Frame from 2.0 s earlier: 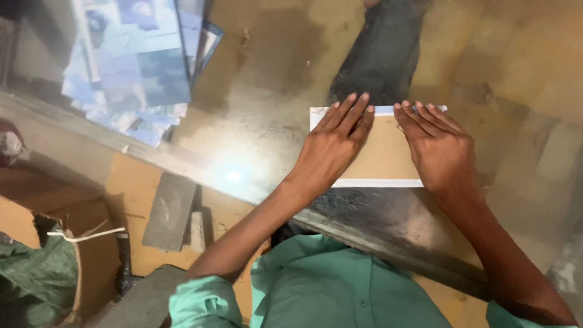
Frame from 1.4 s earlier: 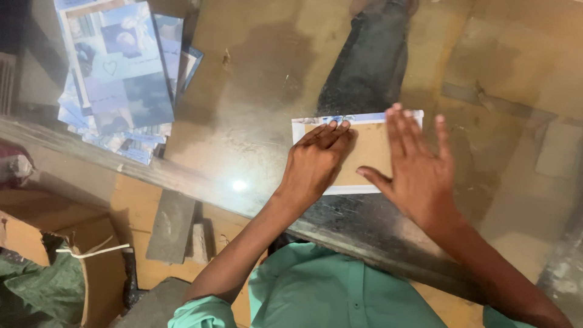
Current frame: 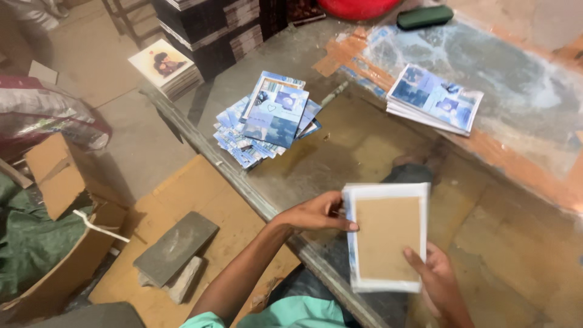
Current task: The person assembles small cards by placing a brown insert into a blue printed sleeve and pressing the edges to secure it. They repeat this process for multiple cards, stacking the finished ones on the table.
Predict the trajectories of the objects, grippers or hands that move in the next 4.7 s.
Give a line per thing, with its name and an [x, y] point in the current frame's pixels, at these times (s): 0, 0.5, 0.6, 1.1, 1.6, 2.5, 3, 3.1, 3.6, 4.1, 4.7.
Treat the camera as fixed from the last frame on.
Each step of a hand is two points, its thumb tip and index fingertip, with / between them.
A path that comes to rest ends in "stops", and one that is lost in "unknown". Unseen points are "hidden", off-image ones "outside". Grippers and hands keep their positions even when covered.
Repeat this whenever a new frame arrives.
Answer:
blue printed card with brown insert: [388, 238] [377, 244] [385, 232] [387, 210] [386, 219] [377, 208] [378, 208] [379, 209] [381, 212] [386, 238] [387, 232]
left hand: [359, 228]/[370, 209] [364, 225]/[382, 214] [366, 211]/[379, 201] [364, 202]/[381, 189] [399, 227]/[392, 197] [368, 220]/[360, 178] [349, 228]/[345, 189] [347, 231]/[345, 194] [349, 196]/[343, 184] [368, 192]/[379, 199] [379, 177]/[381, 188]
right hand: [406, 251]/[402, 239] [404, 237]/[407, 219] [407, 223]/[410, 208] [390, 214]/[397, 191] [396, 235]/[433, 207] [366, 238]/[378, 217] [371, 236]/[383, 218] [369, 235]/[383, 218] [355, 232]/[386, 214] [415, 221]/[411, 214] [430, 209]/[423, 211]

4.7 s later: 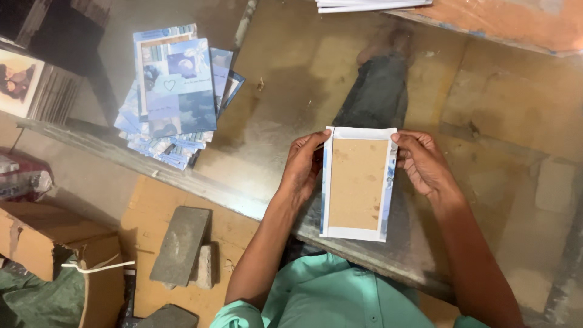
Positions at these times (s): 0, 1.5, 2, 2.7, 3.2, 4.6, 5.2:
blue printed card with brown insert: [358, 184] [355, 187] [354, 189] [350, 203] [350, 193] [345, 182] [390, 110]
left hand: [327, 132]/[333, 144] [332, 131]/[342, 143] [339, 143]/[345, 136] [334, 182]/[340, 158] [327, 173]/[338, 162] [360, 76]/[366, 73] [326, 98]/[334, 97]
right hand: [395, 136]/[389, 141] [385, 141]/[381, 142] [386, 142]/[381, 142] [369, 174]/[371, 149] [356, 186]/[350, 151] [353, 179]/[357, 148] [386, 186]/[462, 154]

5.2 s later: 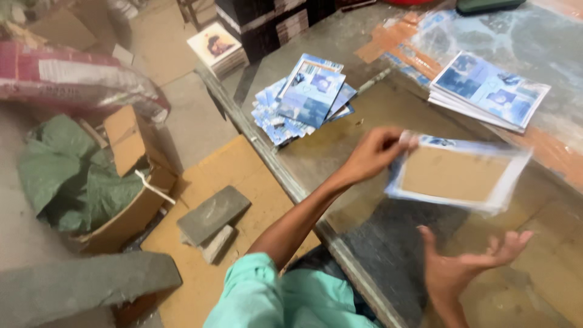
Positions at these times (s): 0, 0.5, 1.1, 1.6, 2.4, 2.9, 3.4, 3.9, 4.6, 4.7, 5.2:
blue printed card with brown insert: [454, 174] [414, 242] [405, 246] [398, 247] [389, 245] [386, 238] [385, 236] [387, 242] [375, 250] [371, 251] [333, 179]
left hand: [408, 141]/[413, 146] [401, 194]/[406, 205] [404, 183]/[403, 202] [405, 197]/[407, 200] [396, 220]/[407, 214] [449, 180]/[478, 180] [472, 176]/[494, 152] [446, 197]/[448, 183] [390, 299]/[391, 235] [377, 299]/[391, 254] [317, 170]/[330, 166]
right hand: [421, 233]/[501, 237] [472, 220]/[452, 211] [457, 221]/[446, 221] [437, 223]/[437, 215] [400, 243]/[419, 202] [399, 236]/[414, 217] [392, 236]/[462, 216] [384, 250]/[446, 213] [425, 226]/[467, 206] [428, 227]/[471, 208] [435, 227]/[476, 209]

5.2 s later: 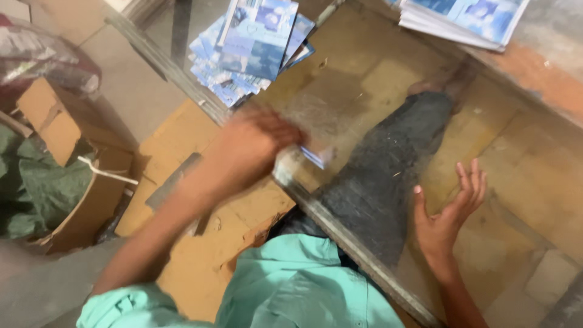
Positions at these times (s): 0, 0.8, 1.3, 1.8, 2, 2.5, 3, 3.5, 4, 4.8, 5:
blue printed card with brown insert: [305, 150] [252, 39] stops
blue printed card with brown insert: [467, 17] [467, 17] outside outside outside outside outside outside [453, 95] [395, 177] [393, 170]
left hand: [283, 147]/[298, 141] [414, 14]/[420, 4] [496, 40]/[494, 37] [502, 2]/[493, 6] [500, 3]/[489, 7] outside/[483, 11] outside outside outside/[412, 24] [382, 163]/[396, 141] [372, 162]/[388, 143]
right hand: [417, 188]/[460, 165] [420, 186]/[459, 164] [425, 184]/[459, 161] [420, 186]/[452, 165] [417, 189]/[451, 167] [416, 186]/[451, 166] [414, 190]/[449, 168] [446, 109]/[497, 77] [464, 143]/[473, 115] [419, 177]/[422, 152] [418, 171]/[418, 151]

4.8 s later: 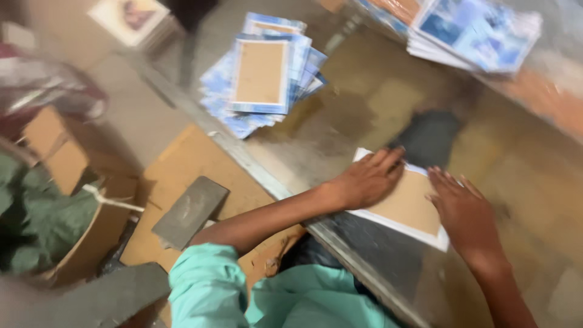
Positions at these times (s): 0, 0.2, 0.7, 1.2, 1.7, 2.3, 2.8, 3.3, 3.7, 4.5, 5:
blue printed card with brown insert: [403, 198] [402, 190] [410, 192] [407, 195] [392, 196] [398, 225] [403, 192] [402, 188] [400, 187] [403, 181] [386, 185]
left hand: [389, 182]/[403, 160] [377, 182]/[394, 162] [385, 184]/[397, 172] [351, 184]/[335, 141] [391, 170]/[384, 171] [380, 221]/[414, 206] [388, 187]/[401, 171] [384, 191]/[406, 173] [389, 184]/[403, 172] [347, 179]/[327, 135] [376, 171]/[366, 175]
right hand: [428, 197]/[431, 171] [427, 191]/[426, 170] [405, 210]/[459, 177] [414, 216]/[472, 184] [391, 220]/[466, 202] [418, 219]/[426, 199] [429, 190]/[425, 174] [391, 203]/[408, 166] [394, 202]/[419, 162] [407, 205]/[466, 175] [403, 197]/[465, 176]

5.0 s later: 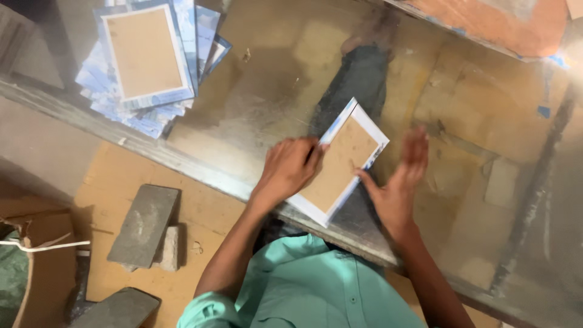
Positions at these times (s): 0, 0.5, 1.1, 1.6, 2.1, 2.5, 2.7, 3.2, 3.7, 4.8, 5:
blue printed card with brown insert: [335, 164] [344, 183] [340, 191] [342, 194] [338, 193] [339, 187] [340, 184] [338, 182] [405, 64] [361, 182] [361, 182]
left hand: [324, 150]/[316, 155] [315, 127]/[331, 143] [326, 142]/[331, 137] [329, 173]/[336, 154] [327, 62]/[315, 25] [361, 114]/[382, 81] [373, 76]/[385, 45] [368, 92]/[365, 81] [315, 84]/[315, 58] [337, 131]/[350, 146] [337, 133]/[347, 148]
right hand: [357, 169]/[410, 134] [384, 134]/[371, 138] [368, 156]/[366, 143] [350, 191]/[356, 136] [345, 186]/[346, 156] [345, 180]/[378, 130] [342, 179]/[391, 125] [336, 202]/[375, 134] [393, 163]/[468, 132] [405, 138]/[386, 145] [404, 141]/[389, 149]

